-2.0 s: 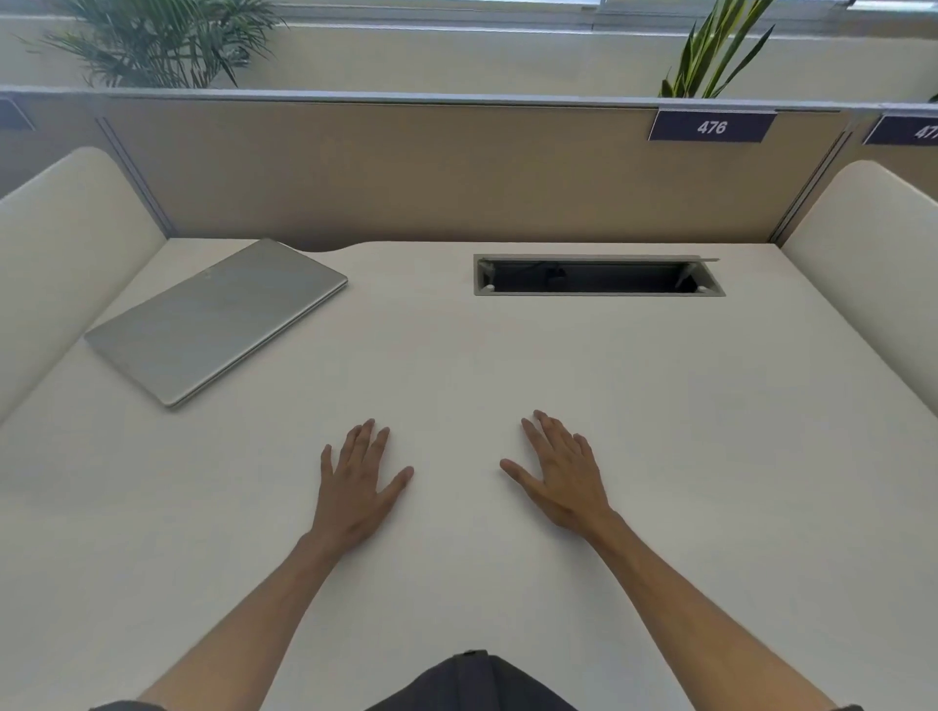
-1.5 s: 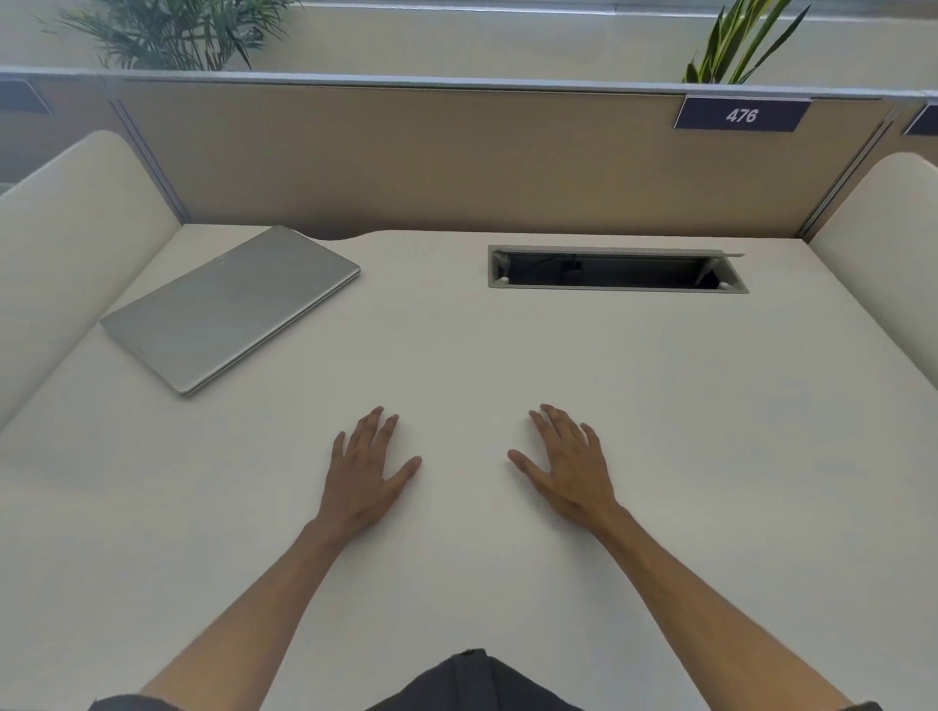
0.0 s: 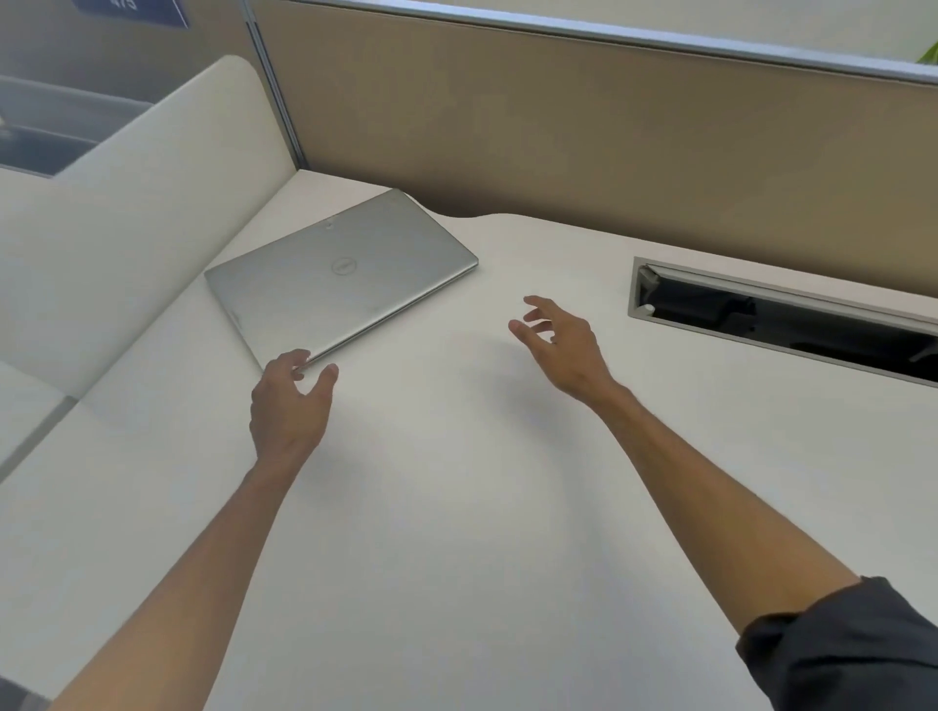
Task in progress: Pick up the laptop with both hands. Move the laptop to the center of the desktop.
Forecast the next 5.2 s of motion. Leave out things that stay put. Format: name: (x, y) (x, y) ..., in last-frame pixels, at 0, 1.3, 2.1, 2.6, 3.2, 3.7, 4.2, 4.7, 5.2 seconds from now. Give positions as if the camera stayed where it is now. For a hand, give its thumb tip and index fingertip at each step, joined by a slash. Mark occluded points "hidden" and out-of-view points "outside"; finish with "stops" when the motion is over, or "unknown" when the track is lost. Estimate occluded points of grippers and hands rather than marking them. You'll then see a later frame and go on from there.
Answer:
silver Dell laptop: (343, 268) (345, 269) (356, 284) (383, 326) (441, 390) (483, 444) (514, 484) (526, 504) (527, 507)
left hand: (330, 367)/(309, 354) (284, 309)/(234, 319) (278, 319)/(257, 346) (296, 369)/(262, 391) (350, 446)/(302, 463) (391, 510)/(340, 525) (419, 560)/(363, 569) (428, 582)/(371, 590) (430, 586)/(375, 605)
right hand: (513, 322)/(523, 303) (434, 247)/(459, 260) (441, 251)/(472, 269) (478, 295)/(502, 314) (549, 363)/(571, 381) (606, 422)/(626, 438) (647, 468)/(668, 490) (666, 492)/(688, 515) (669, 494)/(698, 515)

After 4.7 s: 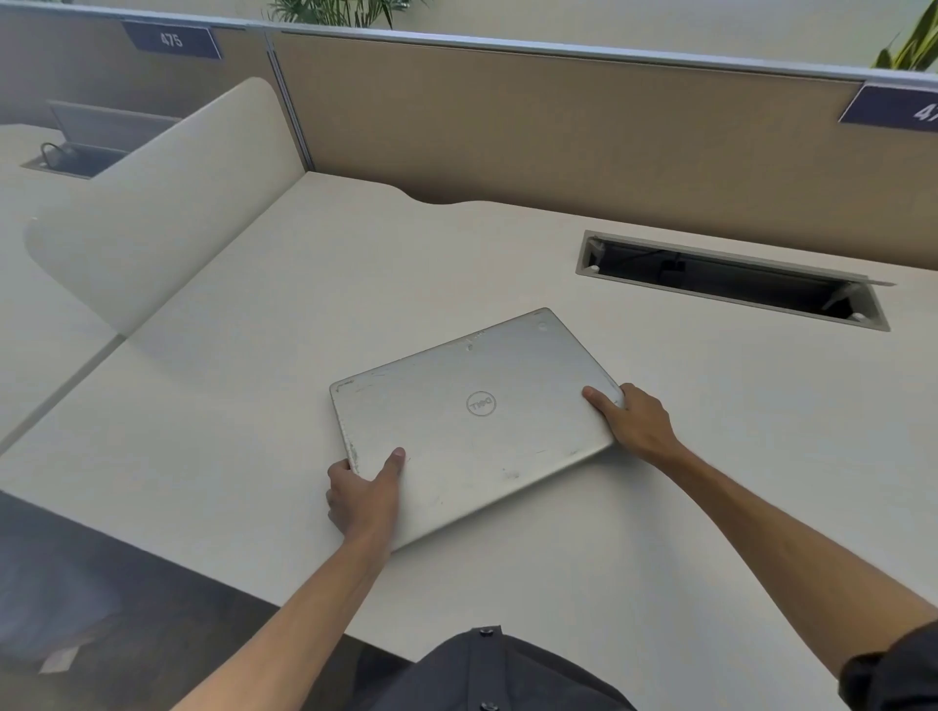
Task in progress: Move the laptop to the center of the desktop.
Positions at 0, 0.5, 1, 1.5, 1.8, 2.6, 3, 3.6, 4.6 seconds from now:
silver Dell laptop: (481, 406) (481, 407) (481, 410) (483, 411) (481, 410) (505, 398) (523, 391) stops
left hand: (397, 449)/(354, 465) (398, 452)/(356, 471) (402, 452)/(348, 475) (404, 461)/(353, 464) (392, 450)/(350, 456) (397, 397)/(391, 390) (418, 375)/(416, 374) (434, 375)/(417, 364) (414, 444)/(398, 377)
right hand: (588, 387)/(612, 412) (591, 390)/(619, 410) (590, 393)/(625, 408) (575, 397)/(601, 381) (583, 397)/(602, 383) (610, 426)/(646, 421) (625, 438)/(665, 437) (625, 438)/(660, 438) (592, 494)/(652, 437)

